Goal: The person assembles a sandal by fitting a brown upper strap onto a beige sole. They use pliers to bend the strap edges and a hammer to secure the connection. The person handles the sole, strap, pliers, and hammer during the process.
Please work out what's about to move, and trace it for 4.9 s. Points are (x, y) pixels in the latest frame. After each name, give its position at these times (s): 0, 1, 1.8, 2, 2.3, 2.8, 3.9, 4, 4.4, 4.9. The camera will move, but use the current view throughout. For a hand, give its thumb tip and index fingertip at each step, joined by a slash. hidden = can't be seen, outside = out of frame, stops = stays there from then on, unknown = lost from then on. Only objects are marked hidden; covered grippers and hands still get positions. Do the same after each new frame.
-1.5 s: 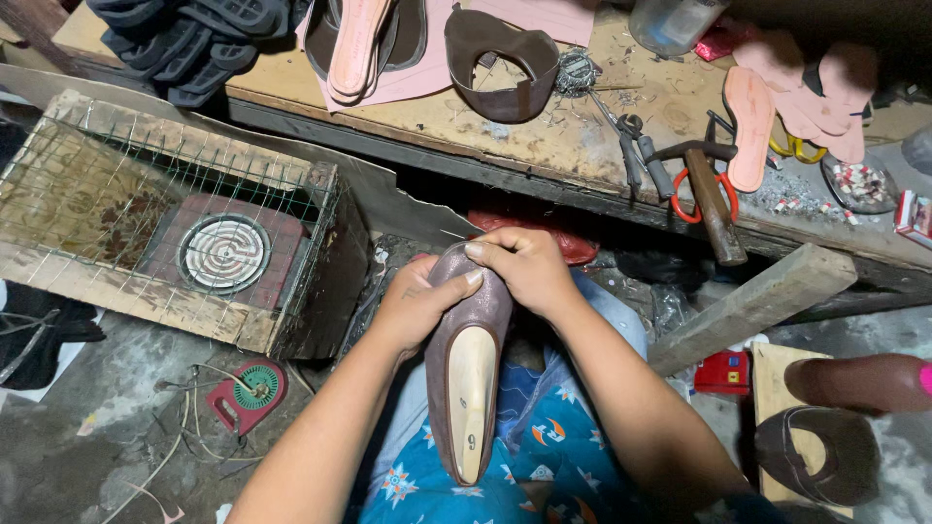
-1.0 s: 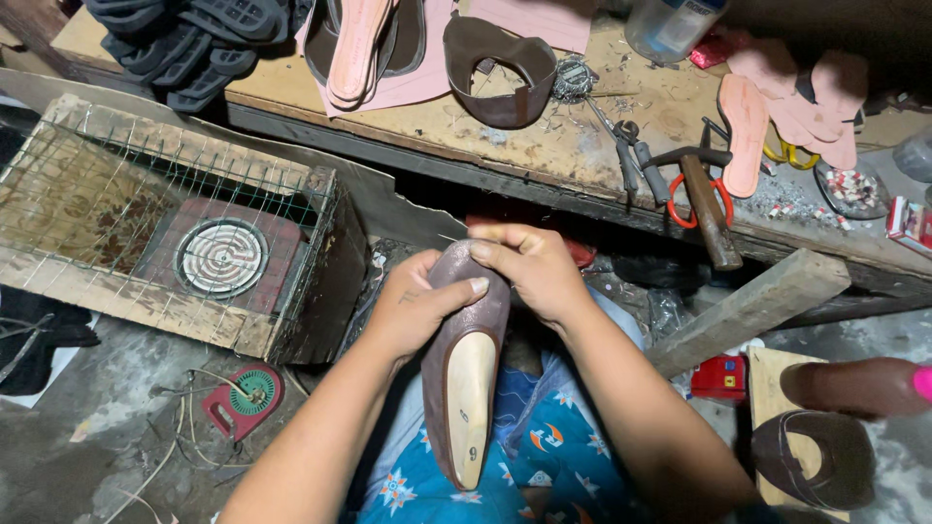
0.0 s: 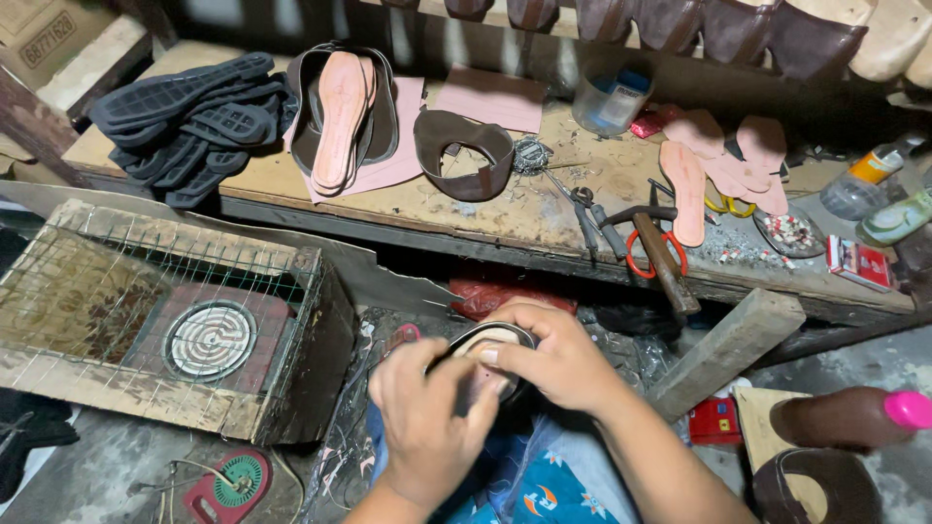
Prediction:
brown shoe upper on wooden last with pink insole: (485, 371) (451, 367) (441, 362) (435, 358) (426, 344) (420, 339) (460, 374) (465, 379) (483, 399) (481, 414)
gray-handled pliers: (594, 221) (594, 221) (594, 221) (594, 221) (601, 211) (621, 189) (530, 423) (539, 425) (577, 441) (594, 467)
left hand: (496, 382)/(464, 353) (456, 362)/(462, 308) (437, 350)/(440, 312) (428, 341)/(430, 305) (416, 317)/(420, 291) (407, 306)/(409, 277) (468, 375)/(467, 327) (478, 384)/(477, 337) (506, 414)/(517, 369) (528, 446)/(547, 401)
right hand: (486, 351)/(484, 341) (459, 307)/(456, 301) (516, 302)/(520, 283) (571, 250)/(604, 232) (603, 211)/(602, 224) (656, 204)/(635, 209) (518, 443)/(508, 429) (530, 448)/(522, 436) (574, 477)/(572, 461) (593, 503)/(609, 498)

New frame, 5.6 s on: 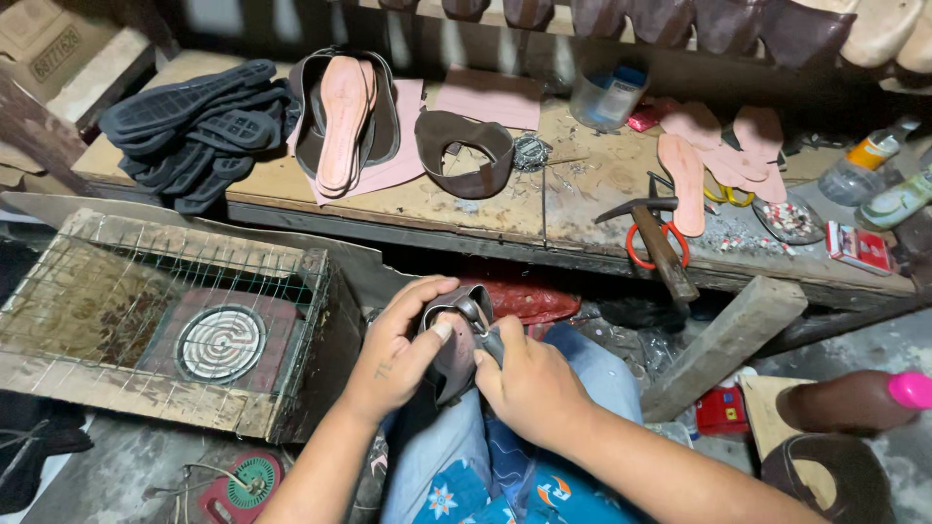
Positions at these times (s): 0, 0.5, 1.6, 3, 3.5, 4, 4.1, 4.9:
brown shoe upper on wooden last with pink insole: (453, 344) (440, 334) (436, 354) (496, 322) (511, 415) (523, 411) (523, 410) (417, 385)
gray-handled pliers: (488, 335) (459, 319) (463, 366) (573, 228) stops
wooden-handled hammer: (660, 247) (660, 247) (660, 247) (661, 228) (661, 423) (686, 452) (643, 432) (670, 216)
left hand: (446, 326)/(452, 286) (416, 294)/(428, 275) (429, 326)/(434, 310) (498, 332)/(479, 293) (544, 403)/(538, 400) (552, 397)/(548, 399) (555, 401)/(550, 399) (393, 384)/(384, 349)
right hand: (478, 363)/(503, 338) (450, 336)/(472, 321) (485, 401)/(498, 378) (652, 256)/(680, 251) (638, 456)/(641, 449) (653, 464)/(656, 451) (638, 456)/(646, 447) (680, 248)/(694, 220)

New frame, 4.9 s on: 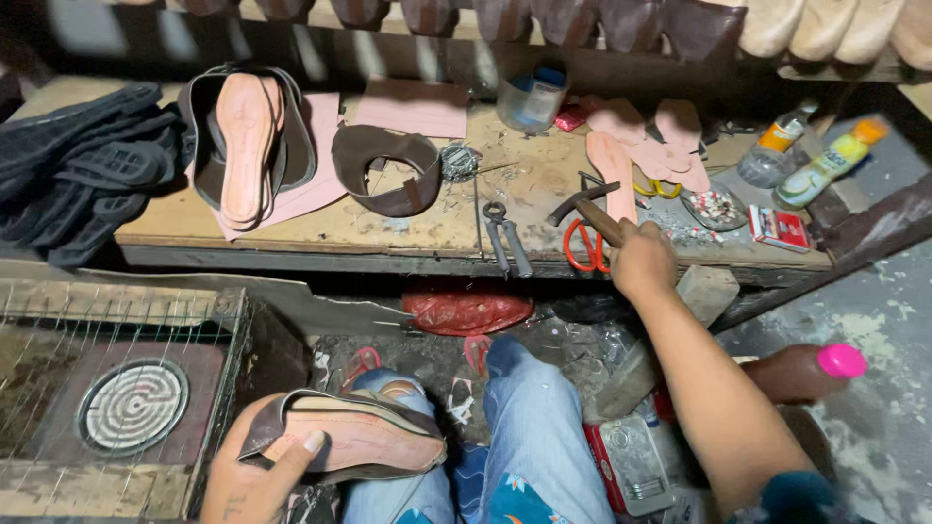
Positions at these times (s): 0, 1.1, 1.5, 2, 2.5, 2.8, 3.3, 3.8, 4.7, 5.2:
brown shoe upper on wooden last with pink insole: (344, 438) (464, 395) (496, 413) (472, 403) (421, 429) (428, 432) (424, 440) (429, 434) (427, 427) (378, 443)
gray-handled pliers: (505, 239) (519, 467) (544, 486) (510, 461) (417, 474) (422, 495) (424, 485) (421, 475) (409, 464) (478, 407)
wooden-handled hammer: (599, 218) (611, 236) stops
left hand: (314, 442)/(304, 402) (445, 440)/(452, 391) (451, 450)/(484, 409) (447, 435)/(441, 393) (366, 465)/(370, 428) (361, 472)/(369, 441) (367, 477)/(369, 445) (369, 480)/(381, 428) (381, 473)/(384, 424) (381, 411)/(347, 355)
right hand: (613, 249)/(623, 220) (531, 521)/(494, 468) outside/(522, 488) (506, 489)/(499, 451) (402, 516)/(419, 470) outside/(390, 480) (415, 511)/(418, 476) (434, 511)/(447, 488) (417, 490)/(415, 454) (439, 451)/(457, 396)

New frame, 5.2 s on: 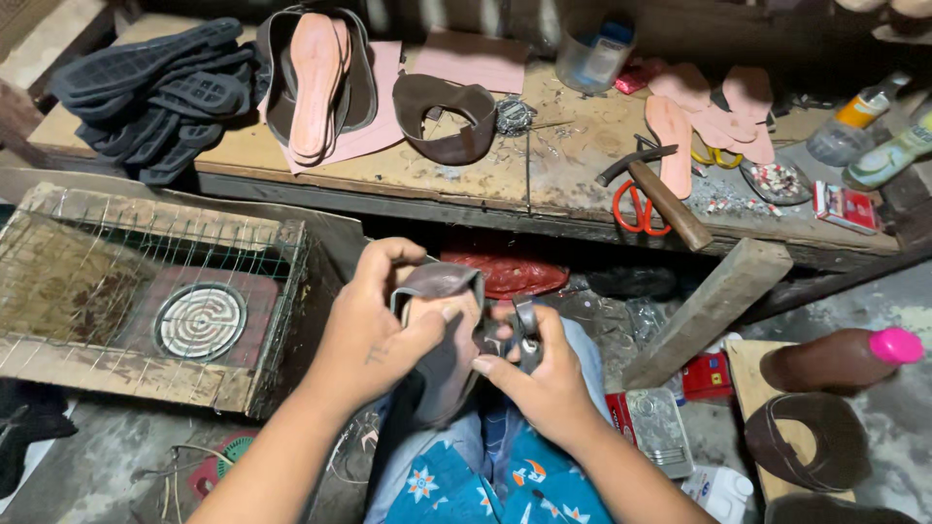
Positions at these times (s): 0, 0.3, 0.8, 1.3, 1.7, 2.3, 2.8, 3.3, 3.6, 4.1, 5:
brown shoe upper on wooden last with pink insole: (438, 342) (494, 340) (496, 375) (502, 370) (515, 353) (511, 358) (521, 354) (513, 333) (496, 364) (479, 294) (463, 311)
gray-handled pliers: (524, 335) (562, 332) (575, 385) (565, 381) (559, 357) (565, 377) (564, 375) (586, 396) (589, 358) (571, 361) (535, 367)
left hand: (444, 314)/(415, 262) (510, 340)/(502, 287) (538, 384)/(544, 328) (546, 378)/(542, 321) (538, 353)/(543, 312) (540, 345)/(540, 324) (535, 366)/(534, 318) (493, 278)/(506, 259) (441, 302)/(484, 323) (462, 304)/(468, 274) (442, 325)/(453, 286)
right hand: (485, 368)/(506, 322) (519, 341)/(542, 330) (572, 415)/(579, 379) (559, 396)/(575, 385) (553, 369)/(570, 360) (566, 400)/(583, 379) (567, 402)/(579, 382) (543, 406)/(564, 380) (599, 352)/(585, 326) (589, 482)/(618, 456) (511, 355)/(516, 325)

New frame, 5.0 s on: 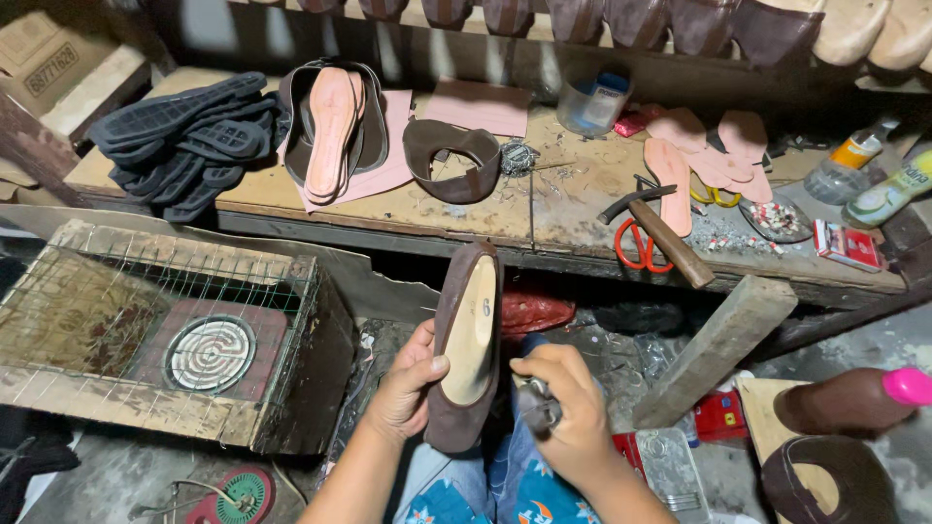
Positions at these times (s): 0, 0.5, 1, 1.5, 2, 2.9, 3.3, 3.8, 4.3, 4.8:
brown shoe upper on wooden last with pink insole: (466, 346) (469, 424) (486, 388) (535, 372) (531, 409) (539, 381) (529, 383) (524, 394) (533, 392) (519, 395)
gray-handled pliers: (536, 403) (551, 363) (561, 368) (649, 344) (624, 415) (607, 381) (595, 390) (595, 402) (586, 389) (594, 401)
left hand: (446, 360)/(457, 322) (416, 358)/(453, 389) (493, 390)/(479, 343) (570, 388)/(561, 339) (584, 415)/(592, 364) (571, 394)/(587, 339) (568, 394)/(584, 337) (568, 409)/(587, 353) (567, 390)/(571, 343) (578, 402)/(574, 354)
right hand: (513, 390)/(517, 361) (534, 383)/(518, 350) (536, 360)/(532, 340) (624, 357)/(630, 339) (622, 440)/(632, 411) (601, 399)/(600, 381) (599, 417)/(605, 392) (591, 417)/(605, 407) (597, 426)/(600, 414) (605, 431)/(603, 396)

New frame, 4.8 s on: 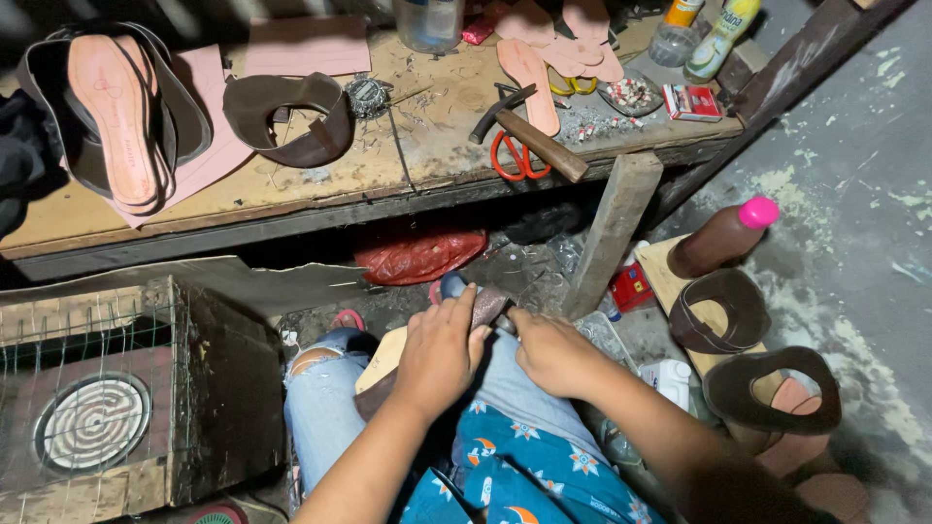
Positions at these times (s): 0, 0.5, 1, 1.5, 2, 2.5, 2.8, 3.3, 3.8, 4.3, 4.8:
gray-handled pliers: (507, 323) (502, 319) (507, 315) (510, 317) (510, 314) (515, 314) (512, 315) (508, 314) (510, 314) (528, 325) (519, 321)
left hand: (487, 331)/(472, 287) (479, 318)/(468, 281) (482, 316)/(477, 292) (491, 305)/(484, 290) (493, 306)/(488, 285) (496, 306)/(488, 286) (496, 315)/(486, 286) (490, 312)/(480, 282) (494, 307)/(486, 293) (509, 326)/(499, 294) (503, 309)/(497, 300)
right hand: (523, 347)/(514, 314) (496, 331)/(505, 315) (523, 337)/(520, 317) (523, 330)/(521, 312) (527, 329)/(528, 312) (529, 329)/(527, 314) (545, 324)/(534, 296) (540, 322)/(536, 311) (534, 336)/(533, 330) (549, 343)/(550, 326) (532, 338)/(531, 320)

